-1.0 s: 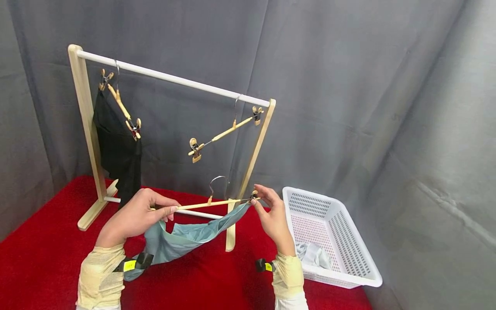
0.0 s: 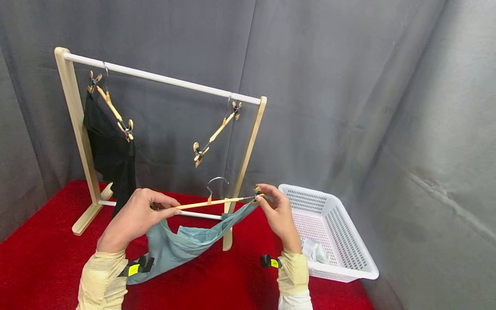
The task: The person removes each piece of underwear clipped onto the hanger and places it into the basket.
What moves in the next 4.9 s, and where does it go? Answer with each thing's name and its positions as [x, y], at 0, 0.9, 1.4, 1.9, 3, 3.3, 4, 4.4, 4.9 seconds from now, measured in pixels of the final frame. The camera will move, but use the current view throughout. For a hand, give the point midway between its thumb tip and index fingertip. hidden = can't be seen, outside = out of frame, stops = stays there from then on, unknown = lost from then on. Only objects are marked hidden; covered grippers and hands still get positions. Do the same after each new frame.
teal underwear: [181, 244] [185, 243] [185, 244] [185, 243] [196, 248] stops
wooden clip hanger: [209, 203] [212, 202] [212, 204] [212, 205] [214, 204] [216, 203] [220, 204] [224, 206] [225, 208]
left hand: [184, 207] [187, 204] [187, 204] [187, 204] [190, 205] [192, 204] [195, 205] [201, 208] [203, 209]
right hand: [258, 190] [259, 194] [258, 195] [258, 197] [259, 195] [261, 191] [239, 195] [228, 205] [228, 207]

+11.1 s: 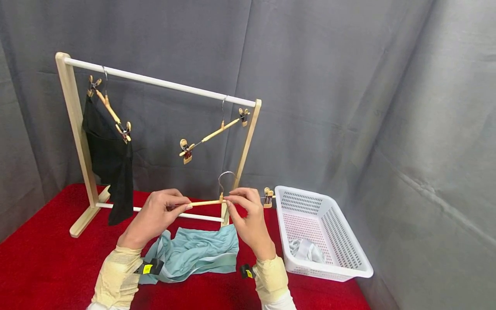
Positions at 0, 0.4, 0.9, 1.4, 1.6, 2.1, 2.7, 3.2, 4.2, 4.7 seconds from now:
teal underwear: [194, 252] [194, 252] [194, 252] [194, 252] [194, 252] [182, 257] [182, 257] [183, 254] [208, 239] [233, 229]
wooden clip hanger: [221, 201] [215, 200] [214, 200] [214, 200] [213, 200] [212, 199] [213, 200] [211, 200] [209, 197] [207, 196]
left hand: [196, 205] [190, 203] [190, 203] [189, 205] [189, 205] [187, 204] [189, 205] [188, 204] [184, 202] [183, 202]
right hand: [229, 199] [222, 206] [198, 229] [187, 242] [188, 244] [190, 248] [194, 252] [199, 239] [230, 212] [253, 208]

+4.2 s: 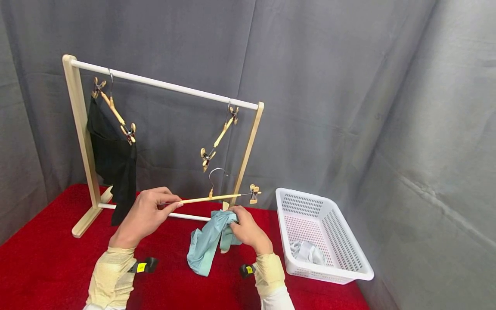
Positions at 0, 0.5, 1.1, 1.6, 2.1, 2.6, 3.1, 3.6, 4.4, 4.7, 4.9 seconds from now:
teal underwear: [211, 239] [236, 231] [261, 221] [291, 212] [316, 214] [310, 223] [305, 229] [301, 233] [305, 240] stops
right hand: [232, 214] [254, 209] [279, 201] [308, 196] [330, 199] [320, 205] [311, 212] [308, 219] [301, 213] [293, 207] [286, 203]

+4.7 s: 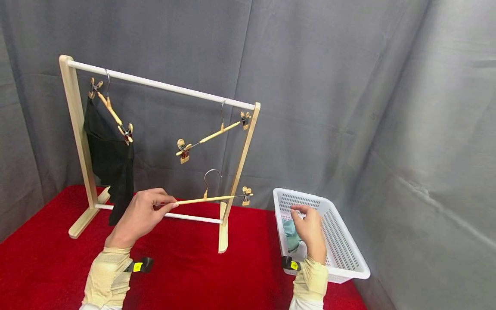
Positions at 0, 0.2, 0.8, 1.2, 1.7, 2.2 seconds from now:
wooden clip hanger: [205, 200] [205, 200] [194, 202] [166, 201] [153, 191] [158, 168]
left hand: [182, 204] [182, 204] [171, 207] [143, 208] [132, 205] [138, 183]
right hand: [290, 206] [283, 202] [257, 185] [258, 155] [256, 127] [257, 120]

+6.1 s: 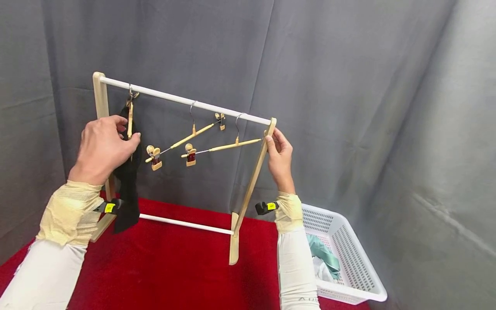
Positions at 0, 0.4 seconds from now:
black underwear: [127, 177] [125, 161]
left hand: [139, 130] [122, 136]

